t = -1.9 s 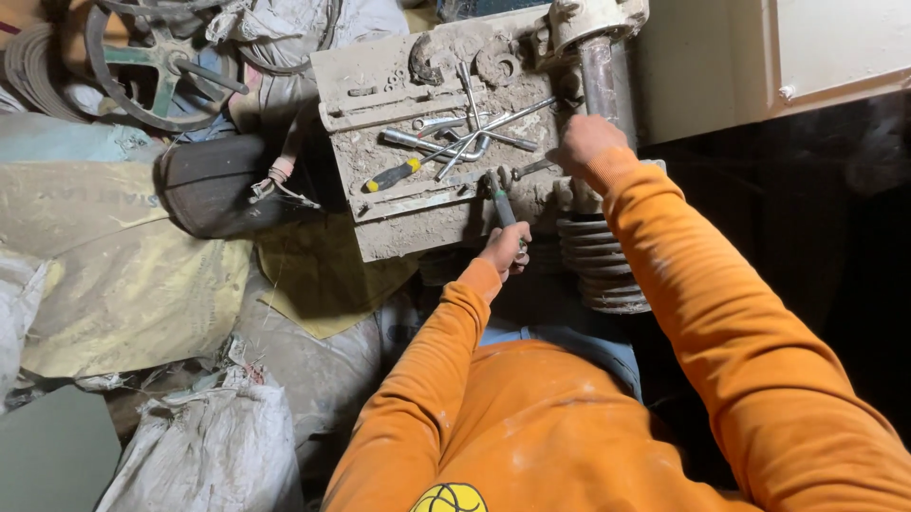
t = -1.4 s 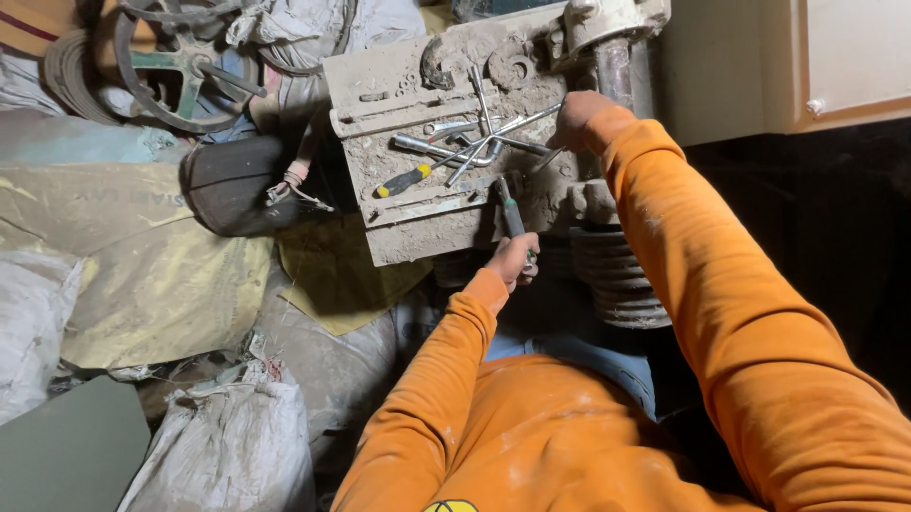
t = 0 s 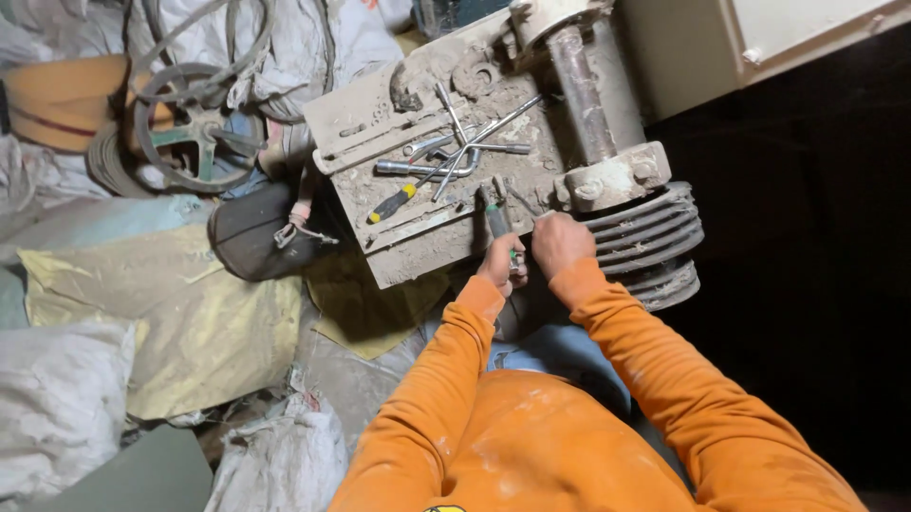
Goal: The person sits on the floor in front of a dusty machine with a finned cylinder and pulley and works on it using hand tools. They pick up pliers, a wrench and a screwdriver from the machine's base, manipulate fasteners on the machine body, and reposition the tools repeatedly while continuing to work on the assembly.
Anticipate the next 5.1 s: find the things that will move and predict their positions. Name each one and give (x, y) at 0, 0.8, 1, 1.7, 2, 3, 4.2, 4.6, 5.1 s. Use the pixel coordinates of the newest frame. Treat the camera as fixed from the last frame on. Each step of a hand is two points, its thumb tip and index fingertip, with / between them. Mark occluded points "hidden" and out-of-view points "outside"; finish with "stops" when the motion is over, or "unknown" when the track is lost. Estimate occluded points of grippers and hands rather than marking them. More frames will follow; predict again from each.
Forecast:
metal ring spanner: (528, 205) (523, 204) (524, 204) (510, 215) (535, 197) (532, 174) (530, 188) (531, 204) (520, 189)
left hand: (519, 241)/(511, 250) (518, 235)/(511, 244) (522, 232)/(514, 243) (512, 237)/(509, 246) (518, 232)/(517, 242) (531, 235)/(529, 242) (531, 236)/(520, 242) (530, 242)/(530, 250) (531, 240)/(522, 248)
right hand: (543, 223)/(550, 233) (533, 242)/(537, 246) (540, 231)/(541, 241) (532, 232)/(523, 234) (536, 241)/(535, 242) (538, 171)/(553, 168) (552, 189)/(559, 200) (544, 231)/(551, 233) (535, 214)/(525, 179)

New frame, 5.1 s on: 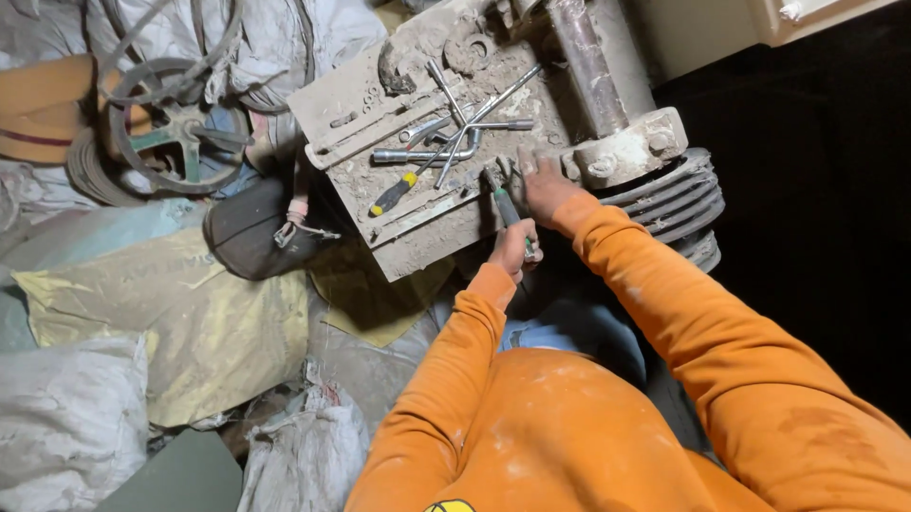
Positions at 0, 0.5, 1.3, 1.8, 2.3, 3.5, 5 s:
green-handled adjustable wrench: (508, 210) (506, 203) (511, 188) (513, 184) (507, 207) (512, 206) (502, 218)
metal ring spanner: (518, 174) (523, 172) (532, 170) (540, 173) (540, 186) (519, 135) (523, 143)
left hand: (532, 230)/(523, 239) (531, 223)/(530, 232) (537, 208)/(537, 219) (539, 193)/(535, 205) (538, 222)/(536, 232) (535, 221)/(532, 218) (534, 238)/(521, 250)
right hand: (536, 199)/(524, 161) (528, 179)/(528, 139) (536, 189)/(550, 165) (553, 221)/(551, 211) (550, 206)/(542, 216) (519, 116)/(524, 111) (526, 124)/(540, 122)

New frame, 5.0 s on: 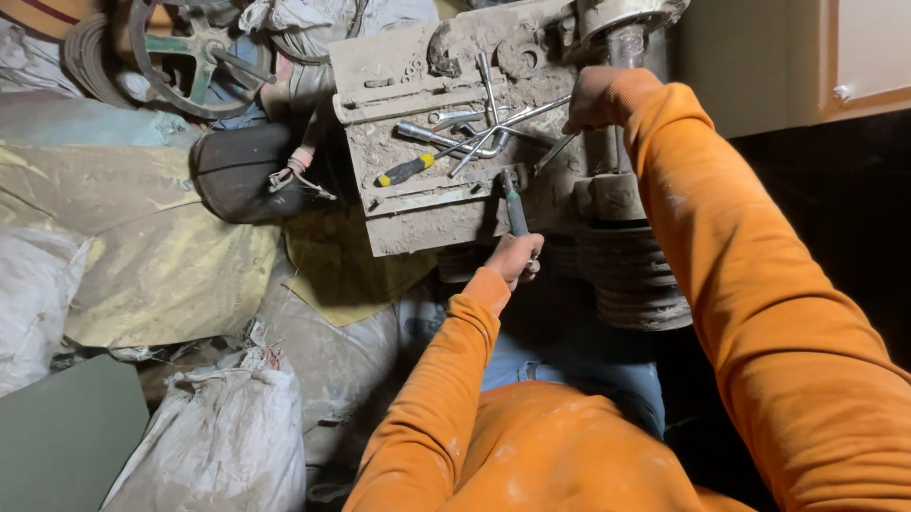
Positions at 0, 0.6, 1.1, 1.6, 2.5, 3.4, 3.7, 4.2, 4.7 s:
green-handled adjustable wrench: (515, 215) (514, 213) (519, 211) (514, 212) (518, 213) (511, 208) (515, 210) (517, 204) (507, 185)
metal ring spanner: (557, 148) (556, 147) (563, 164) (549, 171) (567, 172) (544, 183) (542, 188) (543, 196) (533, 202)
left hand: (540, 243)/(525, 250) (541, 243)/(525, 249) (541, 241)/(529, 247) (535, 241)/(524, 247) (540, 242)/(529, 247) (532, 239)/(524, 245) (537, 235)/(538, 242) (537, 224)/(530, 230) (523, 166)/(515, 184)
right hand: (566, 131)/(579, 133) (565, 131)/(576, 130) (579, 166)/(588, 163) (565, 164)/(568, 165) (585, 174)/(581, 168) (560, 188)/(560, 188) (557, 181)/(560, 181) (548, 234)/(547, 239) (539, 232)/(545, 231)

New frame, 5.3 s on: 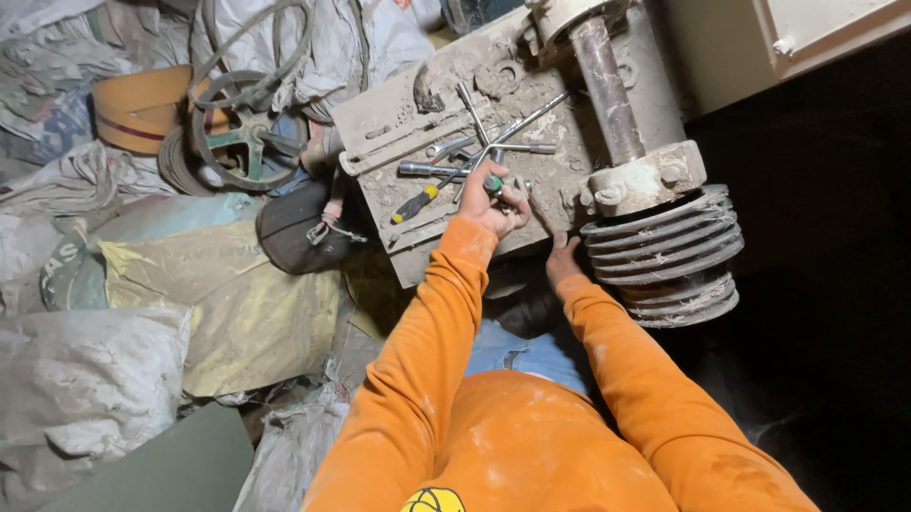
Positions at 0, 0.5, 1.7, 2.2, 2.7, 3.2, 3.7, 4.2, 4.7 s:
green-handled adjustable wrench: (494, 188) (491, 191) (515, 223) (510, 230) (509, 229) (509, 230) (505, 227) (511, 225) (516, 216)
metal ring spanner: (542, 212) (551, 211) (549, 172) (528, 176) (527, 171) (523, 169) (520, 180) (535, 190) (546, 209)
left hand: (503, 168)/(499, 183) (497, 173)/(495, 194) (542, 242)/(541, 248) (538, 252)/(535, 256) (538, 250)/(534, 257) (536, 253)/(524, 259) (534, 251)/(527, 256) (532, 241)/(536, 253) (528, 200)/(524, 208)
right hand: (544, 252)/(560, 234) (556, 243)/(556, 249) (566, 162)/(579, 159) (539, 170)/(555, 154) (532, 154)/(545, 146) (524, 157)/(542, 147) (532, 173)/(547, 164) (552, 170)/(562, 181) (566, 227)/(571, 239)

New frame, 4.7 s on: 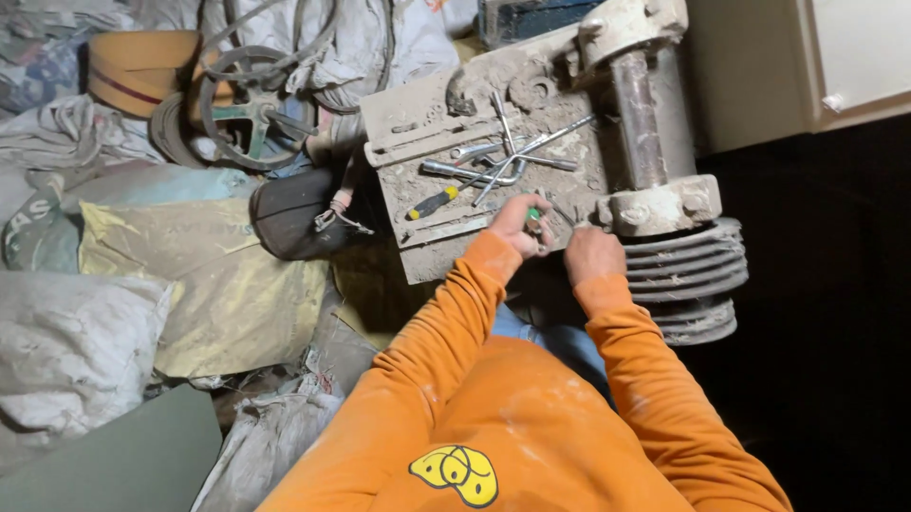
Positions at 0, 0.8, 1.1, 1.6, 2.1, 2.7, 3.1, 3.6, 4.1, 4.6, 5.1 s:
green-handled adjustable wrench: (534, 218) (518, 182) (519, 186) (535, 211) (532, 216) (515, 204) (521, 202) (522, 206) (517, 211) (529, 197) (537, 206)
metal ring spanner: (562, 215) (553, 232) (551, 240) (570, 232) (563, 217) (550, 275) (584, 197) (542, 162) (530, 167) (554, 170) (573, 204)
left hand: (547, 204)/(542, 211) (528, 166)/(524, 175) (526, 167)/(521, 179) (538, 191)/(537, 204) (537, 193)/(540, 213) (545, 217)/(540, 223) (544, 225)/(545, 233) (543, 229)/(539, 236) (546, 223)/(539, 241) (547, 214)/(553, 223) (557, 223)/(557, 227)
right hand: (580, 234)/(582, 245) (567, 251)/(557, 271) (566, 254)/(556, 260) (568, 254)/(569, 253) (553, 256)/(553, 256) (560, 298)/(557, 308) (595, 196)/(628, 210) (546, 152)/(569, 141) (538, 153)/(552, 145) (565, 171)/(568, 178) (564, 238)/(575, 239)

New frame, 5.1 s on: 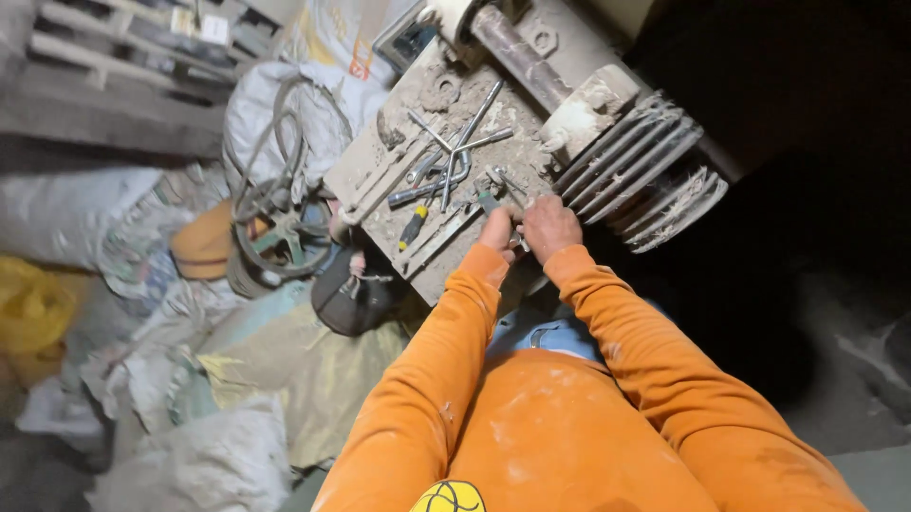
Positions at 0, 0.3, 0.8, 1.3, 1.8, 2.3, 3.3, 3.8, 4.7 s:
green-handled adjustable wrench: (491, 206) (486, 231) (487, 211) (496, 203) (494, 205) (490, 207) (486, 208) (473, 212) (475, 215)
metal ring spanner: (517, 188) (533, 214) (535, 203) (545, 195) (541, 199) (539, 192) (535, 200) (520, 198) (538, 255)
left hand: (518, 210)/(519, 214) (494, 211)/(495, 221) (490, 194)/(489, 203) (499, 189)/(500, 198) (500, 190)/(494, 200) (496, 192)/(492, 198) (491, 191)/(492, 201) (480, 200)/(477, 207) (504, 214)/(510, 214)
right hand: (526, 220)/(538, 215) (557, 227)/(562, 229) (563, 206)/(557, 212) (568, 205)/(568, 219) (568, 207)/(565, 214) (559, 193)/(562, 204) (554, 220)/(563, 217) (545, 215)/(551, 219) (551, 274)/(557, 270)

